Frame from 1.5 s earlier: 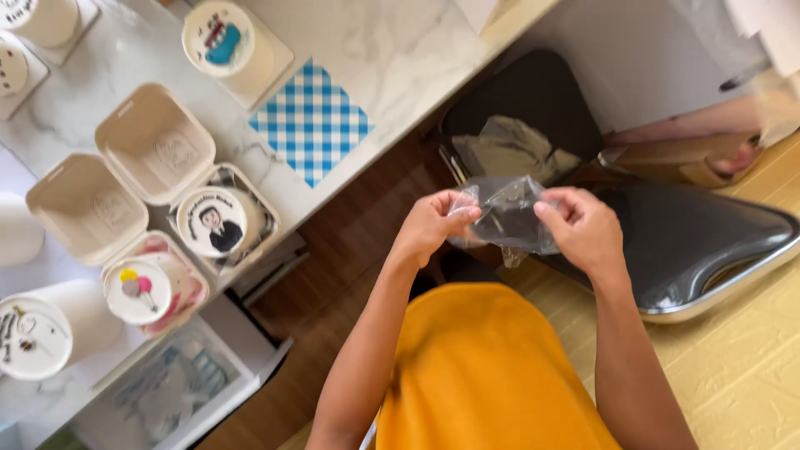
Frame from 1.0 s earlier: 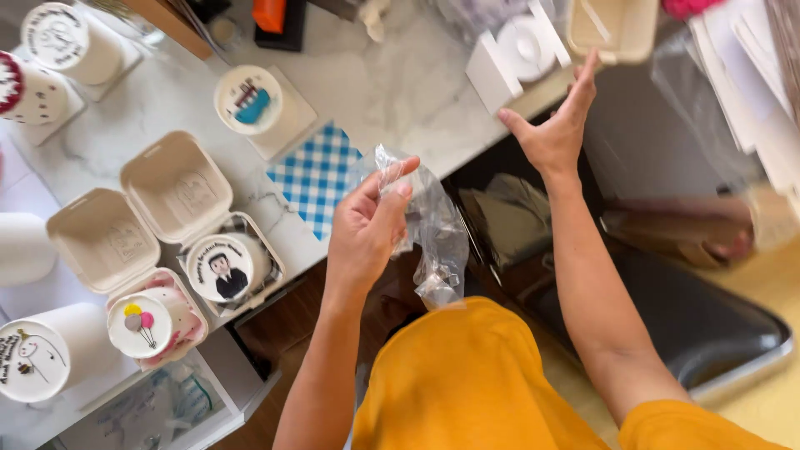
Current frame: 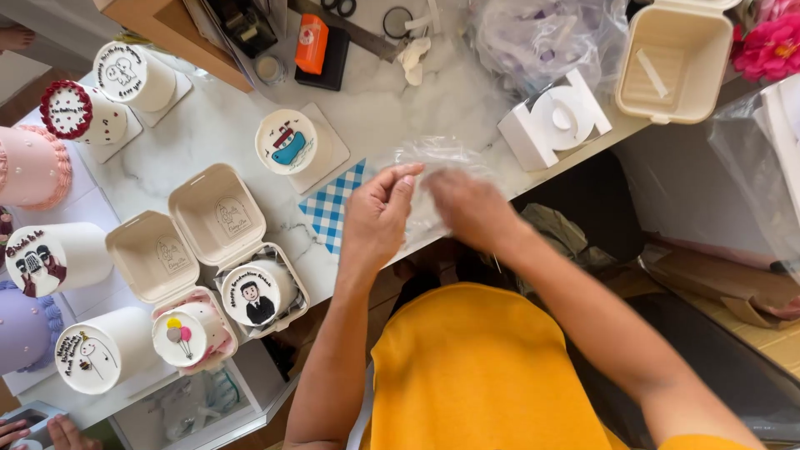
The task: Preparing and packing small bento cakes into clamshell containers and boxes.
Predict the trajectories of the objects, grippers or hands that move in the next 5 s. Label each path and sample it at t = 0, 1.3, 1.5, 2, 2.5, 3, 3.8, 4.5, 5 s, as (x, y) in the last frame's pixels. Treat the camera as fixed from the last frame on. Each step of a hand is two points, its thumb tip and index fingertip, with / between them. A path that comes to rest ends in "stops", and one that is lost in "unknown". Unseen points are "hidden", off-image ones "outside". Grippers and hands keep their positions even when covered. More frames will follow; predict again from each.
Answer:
clear plastic carrier bag: (431, 181) (451, 167) (451, 167) (450, 167) (419, 161) (418, 170) (430, 178) (433, 162) (467, 158)
small white cake box with handle: (555, 121) (555, 121) (548, 126) (568, 124) (464, 167) (455, 162) (481, 145) (472, 145) (483, 146)
left hand: (410, 178)/(423, 167) (419, 169)/(408, 147) (415, 164)/(385, 136) (398, 155)/(397, 159) (384, 156)/(396, 168) (376, 166)/(390, 180) (384, 201)/(381, 196) (404, 170)/(402, 157) (447, 168)/(419, 159)
right hand: (440, 200)/(434, 191) (530, 153)/(593, 108) (521, 158)/(599, 107) (535, 159)/(617, 94) (447, 197)/(505, 129) (430, 187)/(490, 138) (455, 181)/(514, 124) (450, 189)/(509, 117) (520, 178)/(536, 121)

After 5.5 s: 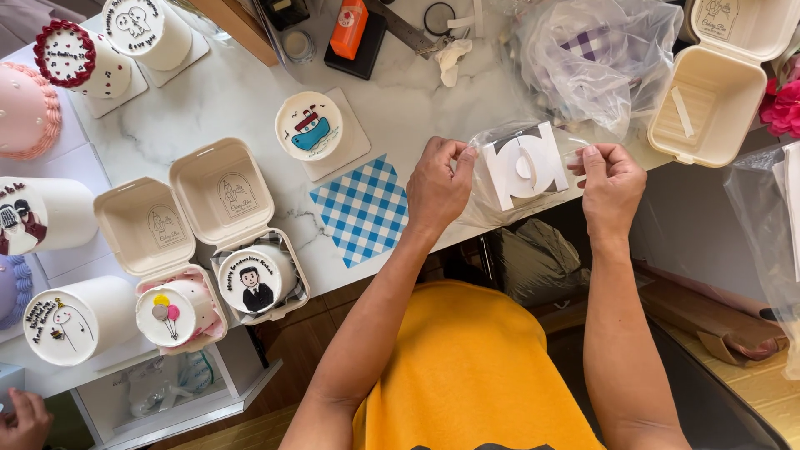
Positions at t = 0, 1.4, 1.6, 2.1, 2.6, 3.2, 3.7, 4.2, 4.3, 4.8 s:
clear plastic carrier bag: (522, 172) (473, 197) (468, 200) (496, 175) (472, 151) (470, 148) (482, 141) (475, 140) (476, 138) (471, 143)
small white cake box with handle: (522, 166) (481, 166) (480, 169) (476, 164) (466, 146) (455, 138) (461, 141) (461, 141) (461, 141) (442, 161)
left hand: (468, 149)/(465, 155) (477, 127)/(480, 131) (468, 139)/(464, 143) (494, 107)/(490, 112) (388, 94)/(398, 94) (423, 196)/(412, 184) (456, 165)/(440, 167) (429, 159)/(439, 163) (443, 148)/(452, 149) (411, 197)/(400, 159)
right hand: (589, 147)/(582, 152) (487, 211)/(482, 123) (488, 215)/(479, 128) (477, 209)/(488, 119) (447, 185)/(502, 111) (436, 168)/(502, 100) (542, 133)/(552, 117) (539, 99)/(539, 94) (503, 108)/(507, 84) (472, 114)/(488, 57)

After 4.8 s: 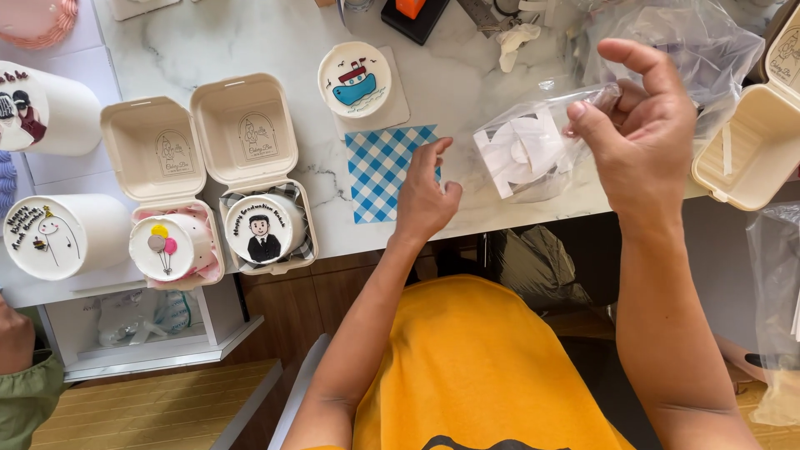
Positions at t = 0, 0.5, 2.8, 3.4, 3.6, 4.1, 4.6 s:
clear plastic carrier bag: (544, 140) (524, 162) hidden hidden hidden hidden hidden
white drawer: (148, 325) (148, 325) (151, 343) (230, 280) stops
left hand: (452, 184)/(450, 142) (500, 201)/(472, 132) (178, 381)/(180, 382) (151, 345)/(156, 342) (129, 348)/(130, 347) (108, 365)/(109, 363) (127, 347)/(128, 335)
right hand: (564, 109)/(597, 53) (535, 145)/(543, 97) (456, 241)/(448, 219) (215, 394)/(196, 392) (193, 387)/(180, 385) (109, 375)/(94, 369) (120, 348)/(119, 347)

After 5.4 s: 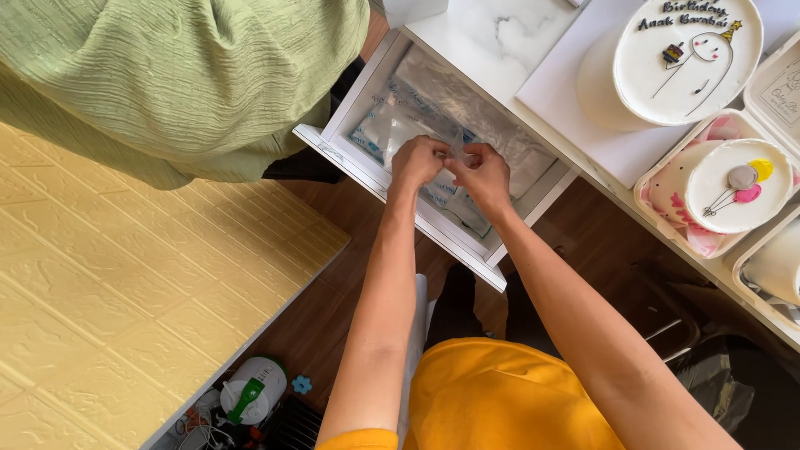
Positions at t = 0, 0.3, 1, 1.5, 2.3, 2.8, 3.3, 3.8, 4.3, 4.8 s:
small clear plastic sleeve: (455, 157) (442, 164) (520, 270) (625, 449) outside outside outside outside outside outside
left hand: (451, 159)/(449, 157) (446, 159)/(438, 157) (443, 161)/(439, 140) outside outside outside outside outside outside outside
right hand: (453, 159)/(462, 156) (457, 167)/(455, 163) (575, 316)/(564, 311) outside outside outside outside outside unknown

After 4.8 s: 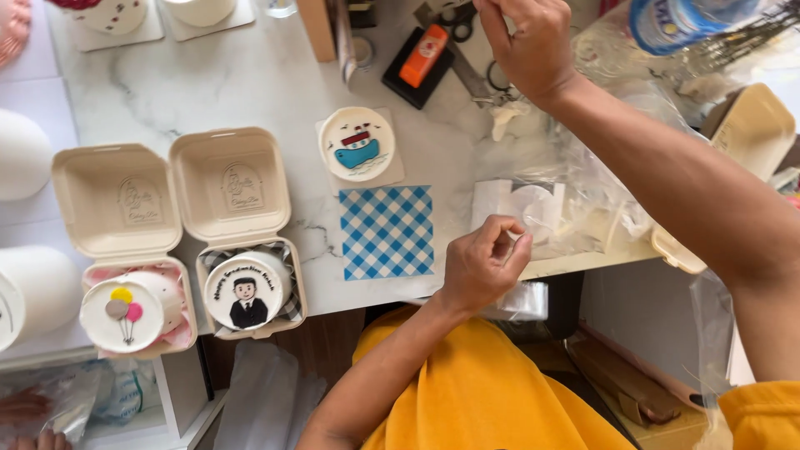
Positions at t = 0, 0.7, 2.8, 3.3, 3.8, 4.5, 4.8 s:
small clear plastic sleeve: (515, 290) (522, 218) (485, 262) (493, 220) (516, 155) (672, 267) (710, 342)
purple printed plastic packet: hidden hidden hidden hidden outside (684, 105) (752, 234)
left hand: (527, 238)/(516, 232) (517, 181)/(515, 175) (483, 223)/(487, 198) (489, 182)/(469, 179) (482, 83)/(482, 85) (726, 183)/(679, 161) (781, 275)/(753, 269)
right hand: (485, 0)/(487, 6) (588, 150)/(586, 137) unknown

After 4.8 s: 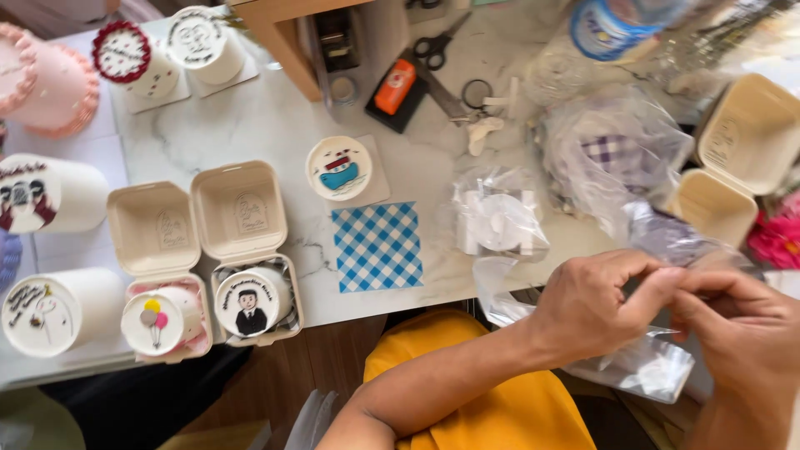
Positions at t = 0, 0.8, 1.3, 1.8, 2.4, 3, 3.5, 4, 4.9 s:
small clear plastic sleeve: (612, 350) (638, 401) (615, 403) (549, 355) (506, 315) (458, 297) (458, 331) (488, 345) (478, 361)
purple printed plastic packet: (675, 244) (652, 308) (666, 329) (632, 300) (557, 224) (485, 61) hidden hidden hidden
left hand: (671, 281)/(658, 277) (737, 378)/(697, 367) (650, 353)/(611, 305) (568, 288)/(561, 264) (491, 234)/(482, 224) (417, 266)/(413, 238) (430, 270)/(425, 250) (468, 300)/(457, 272) (444, 370)/(416, 340)
right hand: (675, 285)/(678, 285) (663, 336)/(665, 315) (677, 343)/(675, 328) (659, 317)/(657, 303) (752, 309)/(737, 301) (510, 53)/(510, 56) (528, 78)/(526, 81) (486, 343)/(487, 325) (516, 338)/(519, 342)

